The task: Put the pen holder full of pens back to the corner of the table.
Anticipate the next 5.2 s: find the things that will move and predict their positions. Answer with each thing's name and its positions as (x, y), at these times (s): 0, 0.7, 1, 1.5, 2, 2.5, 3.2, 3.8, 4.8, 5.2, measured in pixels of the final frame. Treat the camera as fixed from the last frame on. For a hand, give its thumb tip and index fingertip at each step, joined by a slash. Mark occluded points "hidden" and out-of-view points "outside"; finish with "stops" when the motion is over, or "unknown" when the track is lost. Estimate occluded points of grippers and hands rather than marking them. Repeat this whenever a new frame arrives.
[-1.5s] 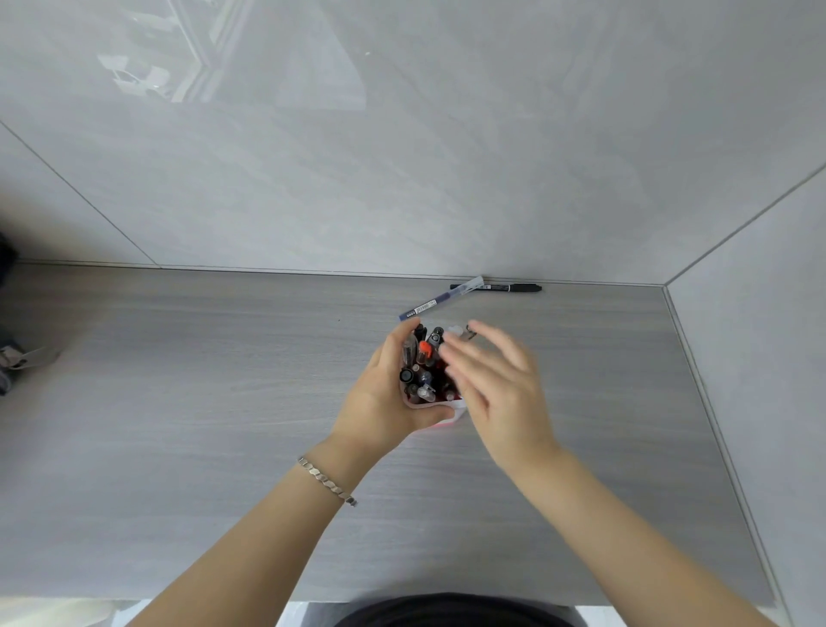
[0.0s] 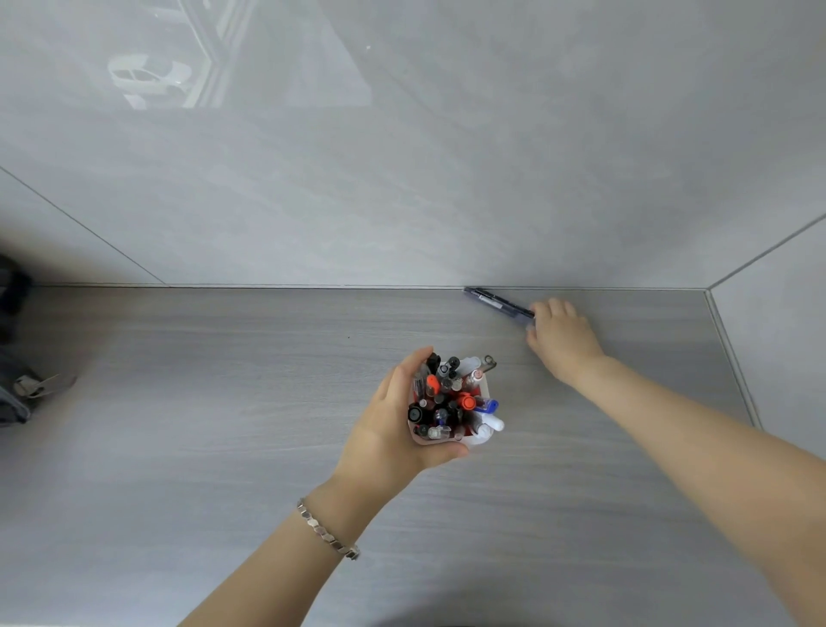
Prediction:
white and pink pen holder full of pens: (450, 405) (451, 411) (451, 416) (446, 413) (443, 417) (464, 425) (467, 428) (461, 437) (447, 426) (447, 423)
blue pen with translucent cap: (511, 309) (587, 384) (494, 349) (453, 302) (395, 289) (621, 423) (611, 427) (522, 383) hidden hidden
black pen: (519, 308) (582, 417) (508, 378) (484, 395) hidden hidden hidden hidden hidden hidden
left hand: (469, 453)/(442, 360) (467, 452)/(431, 348) (469, 452)/(434, 351) (461, 453)/(430, 367) (472, 455)/(430, 351) (490, 422)/(487, 379) (488, 402)/(486, 392) (473, 401)/(475, 400) (474, 481)/(422, 363) (479, 481)/(446, 388)
right hand: (533, 325)/(538, 312) (605, 405)/(609, 413) (527, 345)/(525, 342) (469, 344)/(474, 345) (414, 333)/(421, 343) (634, 428)/(626, 432) (622, 419)/(629, 429) (514, 353)/(505, 333) (500, 394)/(491, 382) (508, 391)/(494, 365)

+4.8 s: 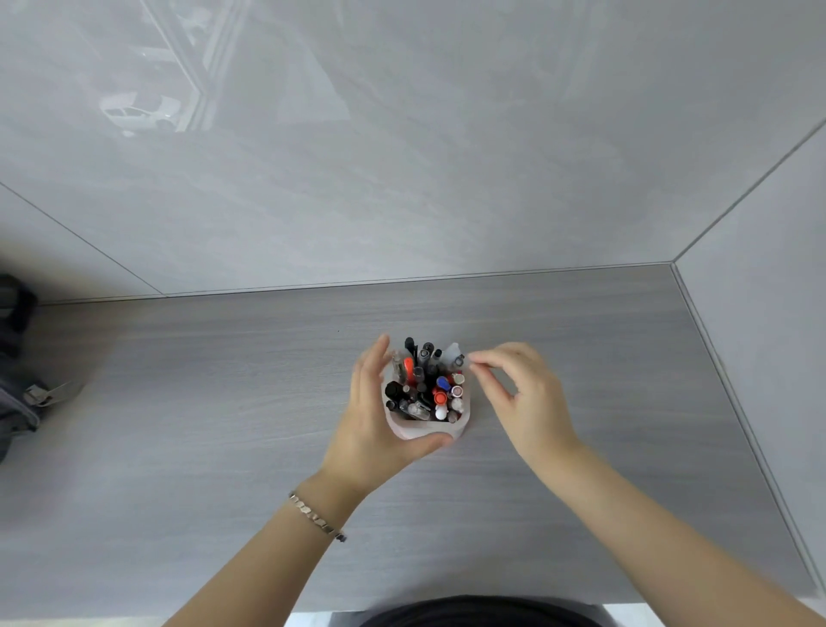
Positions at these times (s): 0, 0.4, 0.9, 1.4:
white and pink pen holder full of pens: (427, 393) (429, 393) (187, 342) (165, 322)
left hand: (454, 441)/(401, 337) (460, 442)/(426, 361) (214, 361)/(181, 306) (173, 347)/(144, 279)
right hand: (474, 361)/(468, 353) (486, 363)/(473, 342) (395, 362)/(393, 357) (328, 387)/(334, 378)

